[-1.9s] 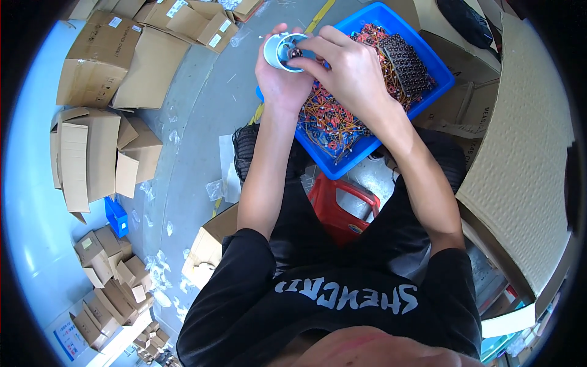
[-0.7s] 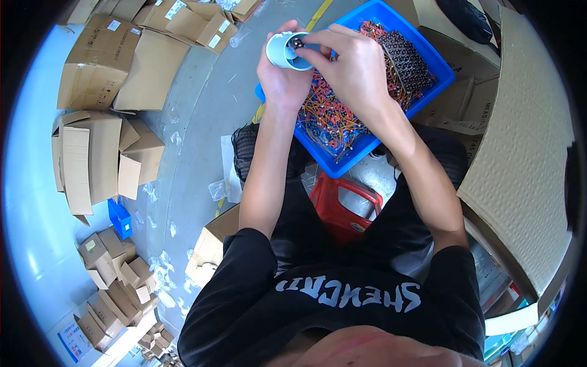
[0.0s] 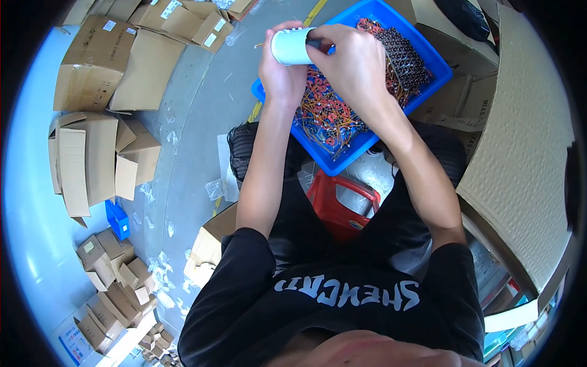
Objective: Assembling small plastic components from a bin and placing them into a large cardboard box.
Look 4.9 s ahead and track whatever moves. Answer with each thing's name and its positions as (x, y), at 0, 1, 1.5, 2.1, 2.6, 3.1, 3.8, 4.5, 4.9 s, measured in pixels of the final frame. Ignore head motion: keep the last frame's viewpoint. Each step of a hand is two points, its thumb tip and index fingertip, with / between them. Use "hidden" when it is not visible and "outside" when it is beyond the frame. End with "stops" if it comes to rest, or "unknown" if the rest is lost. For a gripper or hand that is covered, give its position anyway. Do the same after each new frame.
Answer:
light blue plastic cylinder housing: (292, 47) (293, 50) (297, 52) (301, 55) (326, 54) (334, 59) (333, 68) stops
light blue plastic cylinder housing: hidden hidden hidden hidden hidden (352, 45) (335, 18) (278, 36) (263, 37)
small round circuit board with orange wire: (313, 42) (301, 50) (303, 52) (302, 57) (305, 45) (333, 60) (333, 67) stops
left hand: (266, 33)/(295, 22) (272, 35)/(304, 28) (279, 37)/(305, 29) (276, 33)/(306, 8) (300, 33)/(304, 35) (333, 59)/(327, 46) (239, 28)/(292, 7) (245, 34)/(280, 22) (233, 37)/(264, 22)
right hand: (309, 49)/(313, 35) (310, 56)/(310, 45) (314, 56)/(315, 46) (303, 62)/(301, 33) (335, 56)/(323, 26) (341, 47)/(346, 40) (354, 27)/(350, 22) (448, 43)/(405, 96) (365, 54)/(370, 59)

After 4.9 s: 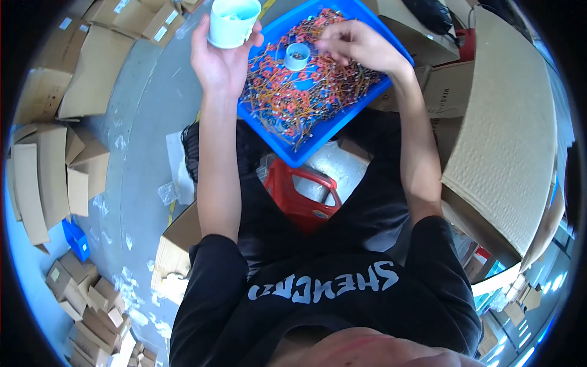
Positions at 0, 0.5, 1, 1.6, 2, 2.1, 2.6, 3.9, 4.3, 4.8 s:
light blue plastic cylinder housing: (233, 21) (233, 25) (239, 23) (242, 23) (250, 28) (254, 37) (301, 70) (299, 59) (323, 74) (322, 64)
small round circuit board with orange wire: hidden hidden hidden hidden (349, 19) (345, 16) (311, 41) (318, 38) (343, 39) (326, 31)
left hand: (198, 21)/(235, 6) (204, 18)/(233, 5) (207, 20)/(239, 5) (214, 19)/(247, 4) (222, 22)/(251, 13) (234, 24)/(261, 16) (318, 42)/(309, 40) (321, 48)/(307, 36) (337, 52)/(331, 45) (333, 38)/(330, 36)
right hand: (336, 43)/(338, 48) (328, 58)/(326, 56) (321, 57)/(324, 50) (352, 37)/(357, 38) (366, 11)/(356, 13) (363, 9)/(352, 10) (320, 31)/(312, 32) (316, 32)/(313, 39) (343, 31)/(350, 37) (329, 20)/(324, 22)

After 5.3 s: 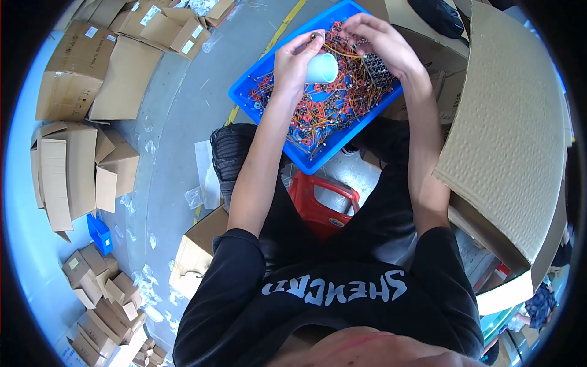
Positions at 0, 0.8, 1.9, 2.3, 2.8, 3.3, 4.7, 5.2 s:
light blue plastic cylinder housing: (320, 69) (334, 79) (212, 66) (304, 69) (208, 75) (244, 59) (283, 39) (285, 37)
small round circuit board with orange wire: hidden hidden (328, 32) (308, 37) (348, 37) (275, 78) (303, 42) (296, 41)
left hand: (322, 38)/(323, 35) (336, 48)/(337, 45) (210, 41)/(205, 39) (305, 42)/(303, 39) (194, 52)/(185, 51) (213, 41)/(232, 35) (259, 43)/(274, 19) (268, 41)/(282, 21)
right hand: (348, 24)/(343, 28) (362, 24)/(360, 25) (336, 25)/(327, 25) (319, 33)/(311, 35) (342, 35)/(346, 35) (284, 70)/(278, 69) (304, 53)/(308, 37) (302, 51)/(305, 35)

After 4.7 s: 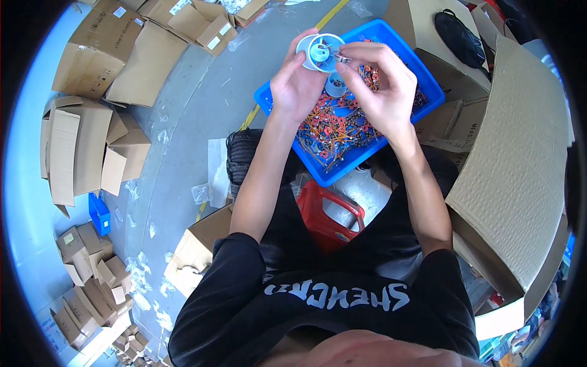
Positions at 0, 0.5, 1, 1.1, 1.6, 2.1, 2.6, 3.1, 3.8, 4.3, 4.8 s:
light blue plastic cylinder housing: (320, 52) (321, 50) (316, 61) (313, 65) (320, 66) (319, 67) (318, 73) (314, 76) (311, 76) (310, 75) (318, 74)
small round circuit board with orange wire: (342, 59) (333, 57) (329, 66) (330, 66) (332, 67) (329, 68) (324, 74) (320, 78) stops
left hand: (297, 52)/(314, 31) (306, 51)/(320, 33) (287, 43)/(314, 29) (286, 43)/(312, 31) (299, 46)/(330, 43) (300, 49)/(332, 48) (303, 53)/(337, 56) (302, 54)/(322, 57) (303, 64)/(320, 62) (300, 61)/(317, 61) (298, 43)/(335, 55)
right hand: (341, 70)/(348, 55) (338, 67)/(343, 52) (335, 72)/(345, 58) (335, 73)/(343, 60) (343, 70)/(341, 59) (336, 73)/(333, 62) (336, 79)/(334, 73) (335, 83)/(330, 74) (326, 83)/(324, 76) (325, 82)/(324, 73) (320, 81)/(327, 58)

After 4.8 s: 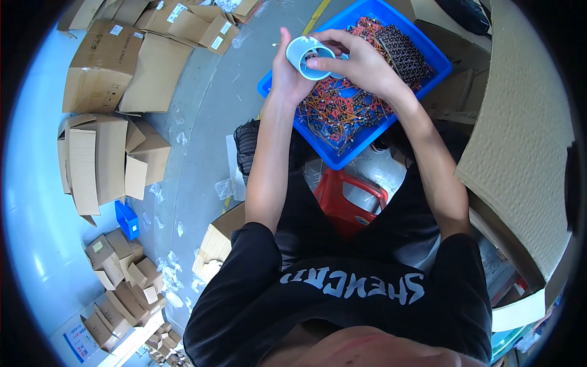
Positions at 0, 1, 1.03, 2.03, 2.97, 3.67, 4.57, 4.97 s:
light blue plastic cylinder housing: (333, 71) (333, 71) (333, 71) (349, 268) hidden hidden hidden hidden
light blue plastic cylinder housing: (310, 58) (345, 48) (344, 48) (375, 187) hidden hidden hidden hidden
small round circuit board with orange wire: (311, 58) hidden hidden (381, 192) hidden hidden hidden hidden
blue plastic bin of wired parts: (355, 82) (355, 82) (355, 82) (368, 67) (350, 92) (323, 55) (366, 82) (343, 86)
left hand: (286, 31)/(325, 36) (331, 43)/(328, 39) (337, 45)/(333, 39) (263, 47)/(265, 44) (298, 69)/(295, 76) (319, 73)/(322, 65) (325, 82)/(324, 76) (341, 73)/(348, 64)
right hand: (311, 64)/(316, 41) (339, 55)/(341, 34) (340, 53)/(343, 33) (400, 232)/(397, 223) (531, 313)/(529, 313) (528, 252)/(532, 239) (547, 232)/(550, 229) (517, 325)/(521, 318)

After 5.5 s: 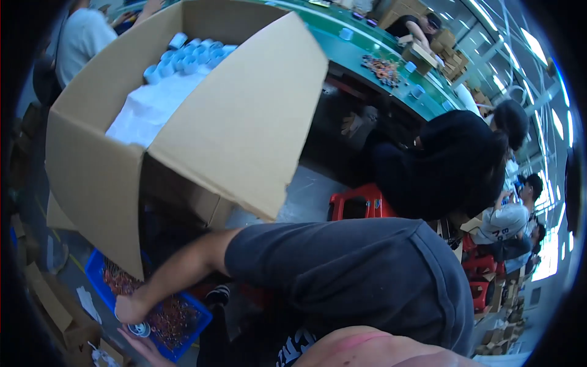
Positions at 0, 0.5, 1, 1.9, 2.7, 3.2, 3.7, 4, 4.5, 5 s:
light blue plastic cylinder housing: (138, 328) (140, 306) (117, 336) (116, 347) (117, 346) (118, 347) (116, 348) (115, 343) (123, 341) (123, 341)
small round circuit board with orange wire: hidden hidden hidden (97, 328) (106, 339) (109, 343) (110, 344) (109, 340) (118, 342) (117, 340)
blue plastic bin of wired parts: (151, 307) (149, 293) stops
left hand: (119, 320)/(122, 311) (126, 299)/(130, 291) (105, 344)/(102, 329) (117, 362)/(106, 347) (116, 361)/(106, 345) (117, 363)/(106, 346) (115, 364)/(104, 344) (108, 353)/(97, 333) (114, 348)/(111, 334) (114, 350)/(110, 336)
right hand: (133, 320)/(132, 316) (128, 299)/(126, 298) (155, 293)/(152, 294) (93, 328)/(96, 327) (103, 339)/(102, 339) (108, 344)/(104, 342) (112, 347)/(106, 343) (113, 340)/(103, 336) (119, 335)/(111, 335) (117, 334)/(111, 335)

